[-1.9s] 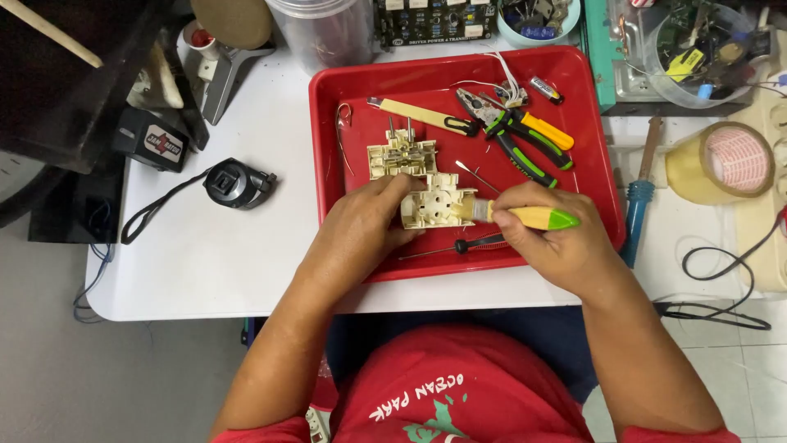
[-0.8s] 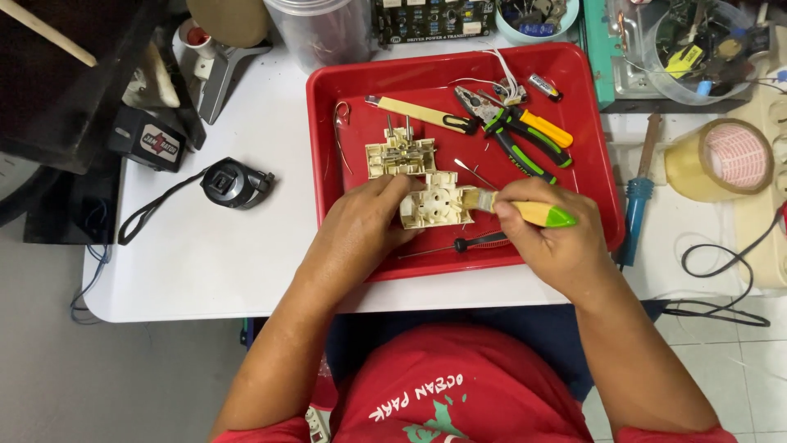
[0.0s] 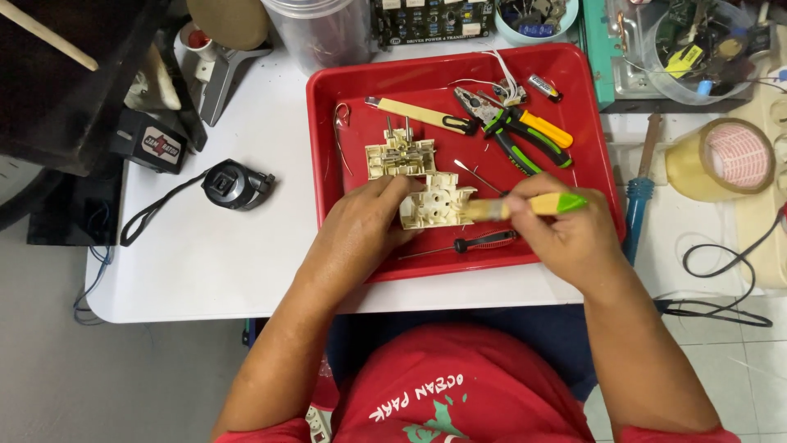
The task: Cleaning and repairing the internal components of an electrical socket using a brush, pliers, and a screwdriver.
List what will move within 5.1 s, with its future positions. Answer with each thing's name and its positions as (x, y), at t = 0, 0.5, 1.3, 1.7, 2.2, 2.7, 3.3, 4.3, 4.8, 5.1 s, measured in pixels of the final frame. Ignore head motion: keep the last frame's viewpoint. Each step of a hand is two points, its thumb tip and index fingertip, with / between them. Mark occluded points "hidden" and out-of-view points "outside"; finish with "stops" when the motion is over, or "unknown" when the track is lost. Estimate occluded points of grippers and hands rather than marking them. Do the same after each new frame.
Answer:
wooden paintbrush with green tip: (524, 207) (566, 232) (555, 218) (554, 211) (526, 217) (535, 202) (531, 214) (534, 214) (531, 218) (553, 206)
left hand: (409, 242)/(418, 191) (395, 220)/(407, 190) (413, 235)/(419, 183) (415, 233)/(417, 184) (415, 233)/(415, 184) (413, 234)/(416, 184) (412, 238)/(416, 187) (412, 238)/(416, 188) (421, 231)/(409, 192) (419, 232)/(409, 193)
right hand: (514, 201)/(512, 209) (566, 228)/(553, 219) (548, 208)/(537, 211) (558, 199)/(540, 199) (522, 210)/(511, 207) (530, 199)/(521, 189) (529, 228)/(521, 213) (525, 216)/(524, 207) (525, 219)/(523, 205) (541, 208)/(539, 196)

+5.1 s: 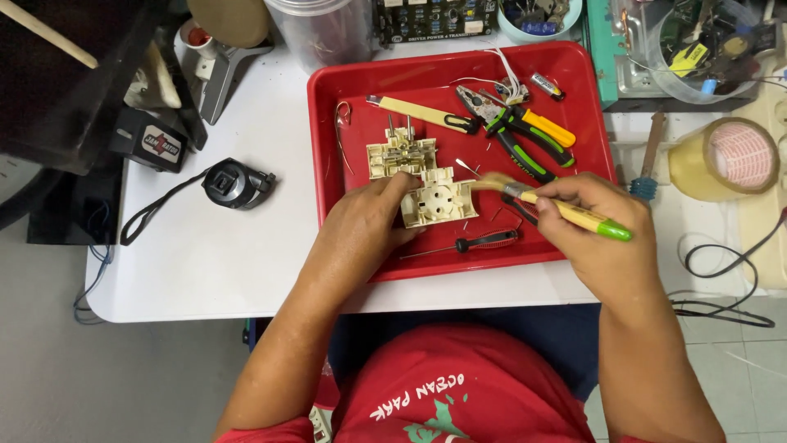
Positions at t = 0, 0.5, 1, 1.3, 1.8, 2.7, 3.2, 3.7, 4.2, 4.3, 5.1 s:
wooden paintbrush with green tip: (553, 206) (560, 204) (547, 218) (559, 208) (552, 206) (511, 239) (524, 234) (507, 233) (522, 224) (517, 231) (506, 226)
left hand: (419, 231)/(408, 193) (414, 230)/(408, 193) (408, 230)/(408, 195) (413, 239)/(407, 196) stops
right hand: (542, 208)/(540, 196) (550, 206)/(553, 191) (547, 215)/(541, 207) (549, 203)/(551, 198) (547, 199)/(547, 197) (492, 237)/(494, 235) (526, 230)/(514, 230) (493, 230)/(492, 225) (512, 216)/(510, 212) (503, 222)/(500, 219) (492, 223)/(490, 221)

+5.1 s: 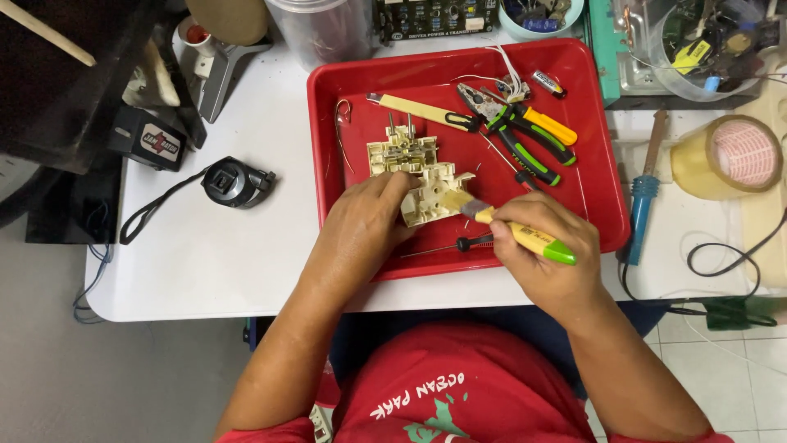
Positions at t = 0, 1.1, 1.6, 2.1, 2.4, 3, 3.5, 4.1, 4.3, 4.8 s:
wooden paintbrush with green tip: (507, 225) (516, 226) (520, 219) (513, 215) (494, 214) (495, 212) (501, 204) (501, 204) (504, 193) (500, 200)
right hand: (492, 222)/(491, 220) (508, 218)/(504, 223) (514, 206)/(505, 213) (503, 205)/(497, 211) (487, 199)/(482, 205) (488, 200)/(484, 211) (498, 194)/(492, 202) (496, 190)/(487, 200) (497, 180)/(488, 187) (490, 187)/(481, 196)

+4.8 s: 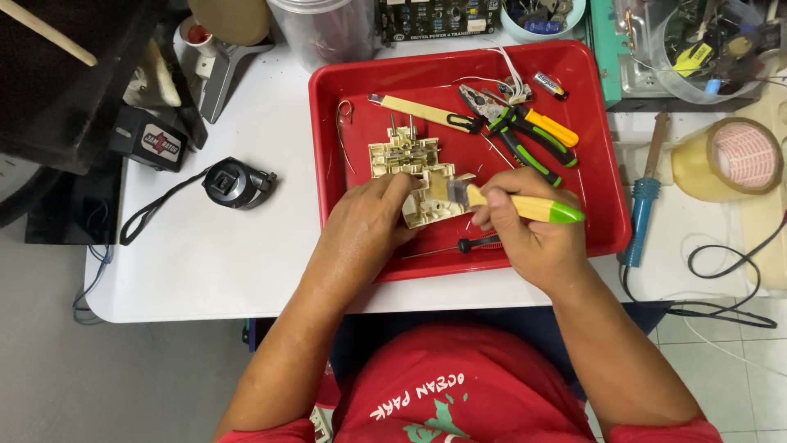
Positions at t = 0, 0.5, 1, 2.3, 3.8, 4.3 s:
wooden paintbrush with green tip: (503, 202) (500, 205) (566, 193) (492, 206) (527, 207) (492, 214)
right hand: (493, 189)/(484, 197) (489, 193)/(479, 200) (568, 190)/(559, 181) (485, 199)/(475, 198) (537, 218)/(524, 203) (490, 225)/(481, 217)

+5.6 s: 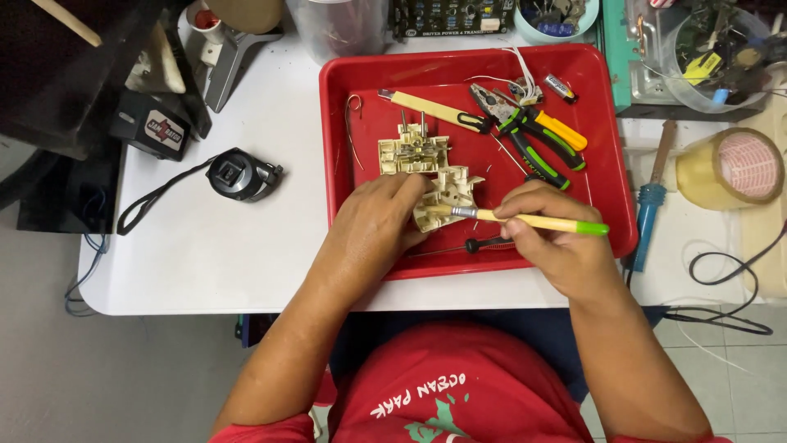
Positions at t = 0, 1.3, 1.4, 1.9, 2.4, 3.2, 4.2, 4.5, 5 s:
wooden paintbrush with green tip: (514, 219) (572, 206) (553, 216) (495, 248) (507, 234) (527, 234) (519, 224) (513, 221) (586, 208)
left hand: (419, 242)/(418, 200) (426, 233)/(417, 190) (423, 230)/(417, 189) (413, 237)/(424, 187) (412, 233)/(421, 191) (424, 242)/(432, 188) (424, 239)/(430, 195) (424, 238)/(430, 193) (416, 230)/(420, 189)
right hand: (507, 217)/(497, 217) (578, 213)/(569, 201) (548, 232)/(552, 215) (487, 249)/(480, 239) (501, 233)/(490, 226) (521, 236)/(510, 227) (506, 226)/(501, 218) (503, 224)/(499, 213) (581, 208)/(577, 195)

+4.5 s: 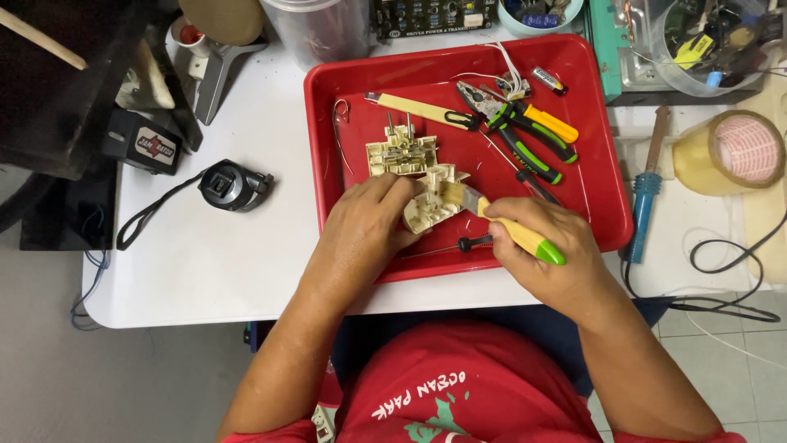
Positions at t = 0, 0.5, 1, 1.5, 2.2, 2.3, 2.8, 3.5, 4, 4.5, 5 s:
wooden paintbrush with green tip: (499, 219) (573, 203) (533, 234) (568, 226) (515, 229) (518, 224) (518, 227) (526, 228) (542, 226) (527, 227) (538, 228)
right hand: (489, 223)/(485, 211) (568, 202)/(563, 189) (524, 239)/(519, 226) (561, 217)/(557, 217) (500, 223)/(500, 229) (505, 217)/(505, 220) (505, 219)/(500, 223) (514, 219)/(507, 221) (530, 217)/(526, 219) (514, 217)/(510, 224) (519, 226)/(526, 220)

